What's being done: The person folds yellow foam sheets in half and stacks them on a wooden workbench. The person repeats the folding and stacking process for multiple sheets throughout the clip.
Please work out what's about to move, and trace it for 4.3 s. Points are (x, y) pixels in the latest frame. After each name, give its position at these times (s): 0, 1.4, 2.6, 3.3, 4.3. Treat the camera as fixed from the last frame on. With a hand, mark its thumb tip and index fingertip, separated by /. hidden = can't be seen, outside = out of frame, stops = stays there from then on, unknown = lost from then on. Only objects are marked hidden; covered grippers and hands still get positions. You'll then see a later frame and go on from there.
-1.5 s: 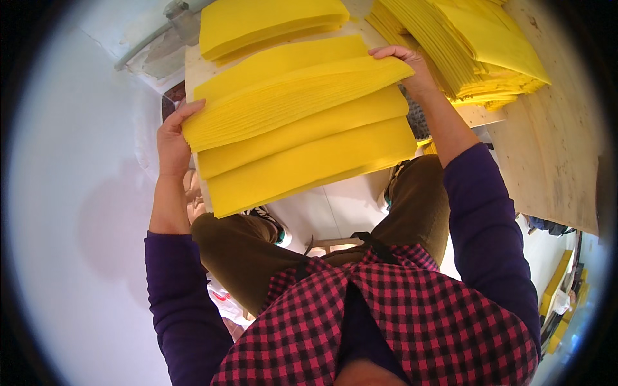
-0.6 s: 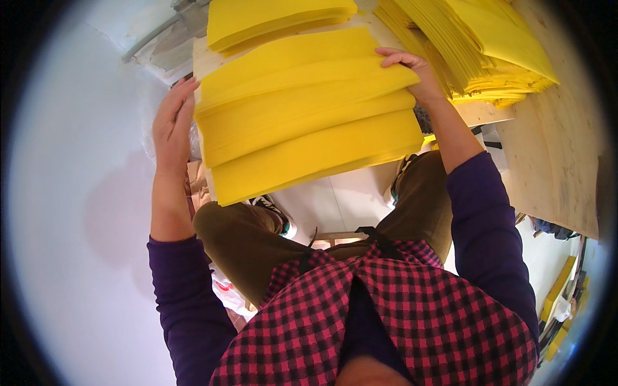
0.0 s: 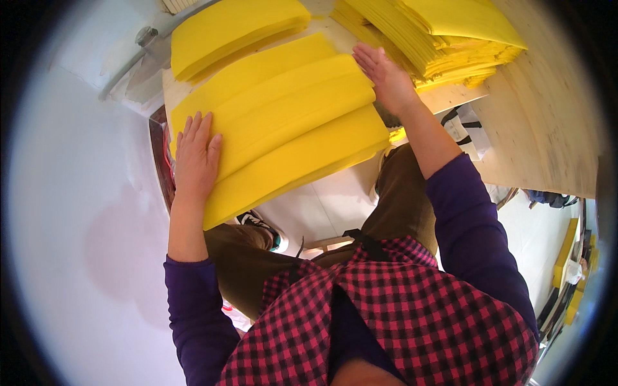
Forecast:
bundle of folded yellow sheets: (285, 111) (270, 120) stops
left hand: (217, 136)/(208, 114) (192, 146)/(187, 131) (203, 157)/(193, 140) (205, 156)/(187, 142) (235, 119)/(205, 112)
right hand: (378, 48)/(358, 46) (364, 46)/(348, 50) (261, 89)/(272, 52) unknown

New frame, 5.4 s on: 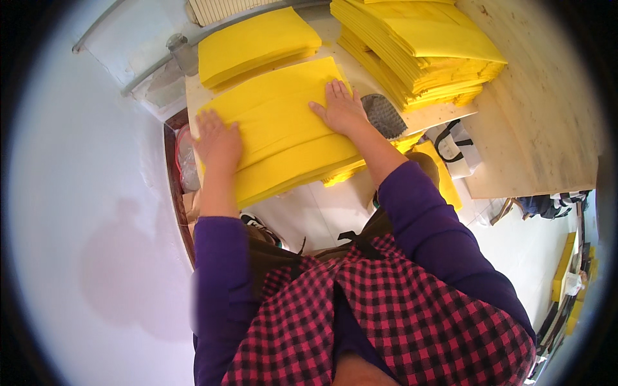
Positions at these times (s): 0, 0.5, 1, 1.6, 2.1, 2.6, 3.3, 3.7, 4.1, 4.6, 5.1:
bundle of folded yellow sheets: (280, 121) (281, 121) (282, 123) (287, 117) (291, 107) outside (446, 38) stops
left hand: (235, 122)/(209, 111) (231, 139)/(213, 127) (205, 144)/(199, 133) (210, 133)/(201, 112) (203, 143)/(199, 140) outside (402, 47)/(416, 38) (393, 51)/(414, 41) (389, 53)/(388, 27) (393, 29)/(373, 27) (398, 28)/(375, 22)

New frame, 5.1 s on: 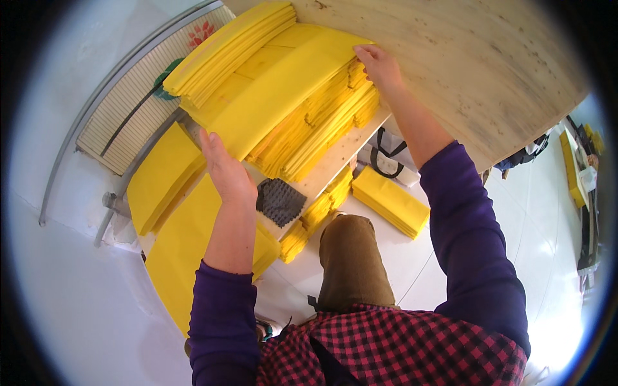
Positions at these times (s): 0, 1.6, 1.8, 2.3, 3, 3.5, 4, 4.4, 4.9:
bundle of folded yellow sheets: (280, 93) (285, 83) (286, 84) (289, 79) (284, 81) (296, 75) (297, 77) (296, 79) (295, 70)
left hand: (211, 136)/(205, 131) (226, 126)/(214, 123) unknown
right hand: (356, 49)/(358, 51) (360, 45)/(362, 41) (367, 40)/(368, 39) (368, 40)/(373, 35) (363, 39)/(367, 37) (370, 37)/(373, 40) (375, 41)/(371, 46) (360, 35)/(366, 48) (351, 21)/(355, 30)

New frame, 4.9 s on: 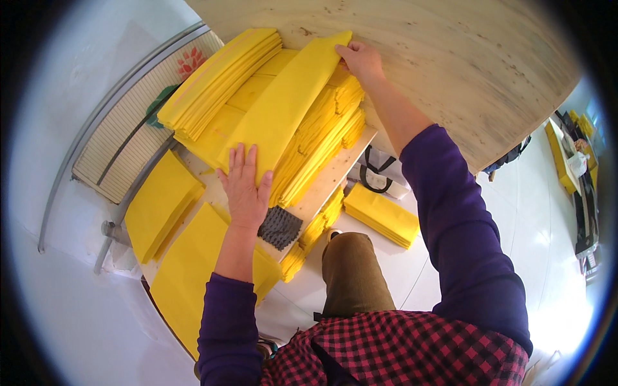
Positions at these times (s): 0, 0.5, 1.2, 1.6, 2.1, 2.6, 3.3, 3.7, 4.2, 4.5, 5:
bundle of folded yellow sheets: (286, 101) (285, 96) (286, 108) (288, 108) (291, 107) (286, 110) (281, 113) (280, 113) (277, 116) (277, 111) (277, 111)
right hand: (336, 48)/(340, 56) (330, 35)/(331, 40) (336, 71)/(335, 68) (337, 84)/(333, 69) (366, 69)/(366, 63) (356, 71)/(357, 59) (352, 78)/(347, 74) (348, 77)/(343, 74) (356, 77)/(349, 69) (369, 133)/(364, 125) (282, 227)/(284, 221)

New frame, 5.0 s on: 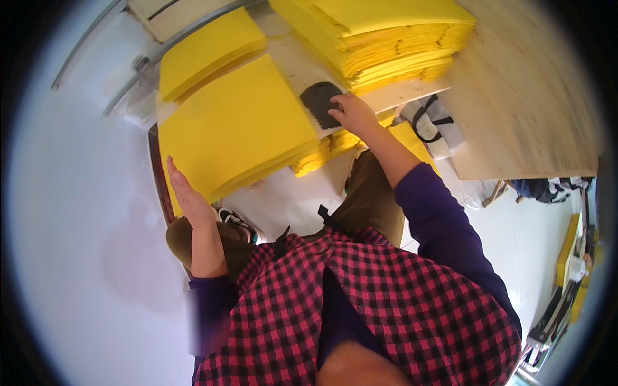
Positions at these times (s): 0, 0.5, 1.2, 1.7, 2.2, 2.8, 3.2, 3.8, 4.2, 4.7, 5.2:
left hand: (177, 171)/(171, 157) (164, 222)/(160, 207) (160, 219)/(161, 204) (153, 177)/(158, 167) (156, 154)/(164, 143) (155, 166)/(159, 158) (177, 130)/(176, 127) (175, 123)/(175, 121) (175, 150)/(176, 146) (171, 150)/(172, 145) (169, 151)/(172, 145)
right hand: (334, 112)/(338, 107) (334, 105)/(336, 104) (336, 99)/(338, 98) (324, 105)/(321, 97) (306, 106)/(300, 94) (313, 95)/(308, 93) (264, 80)/(270, 77) (265, 77)/(270, 74) (270, 98)/(274, 92) (274, 100)/(277, 95) (275, 92)/(279, 86)

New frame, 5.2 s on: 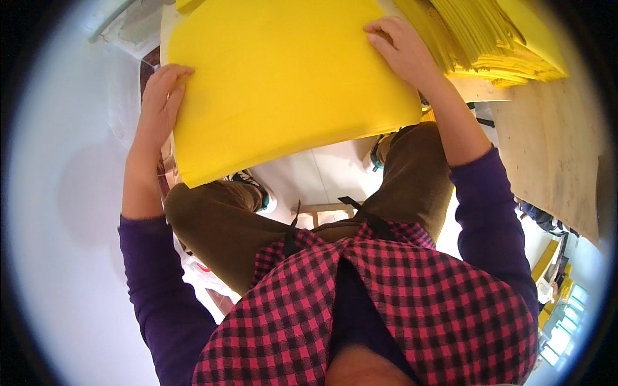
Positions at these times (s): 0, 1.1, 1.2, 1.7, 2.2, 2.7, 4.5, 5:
stack of flat yellow sheets: (290, 75) (291, 77) (292, 77) (291, 72) (290, 70) (299, 65) stops
left hand: (180, 82)/(187, 73) (169, 82)/(181, 72) (166, 92)/(178, 82) (204, 122)/(200, 92) (213, 132)/(206, 106) (206, 132)/(199, 106) unknown
right hand: (371, 36)/(373, 31) (377, 29)/(375, 23) (383, 41)/(381, 32) (392, 66)/(392, 43) (389, 83)/(389, 59) (412, 69)/(407, 56) (399, 61)/(398, 53) (397, 61)/(396, 54)

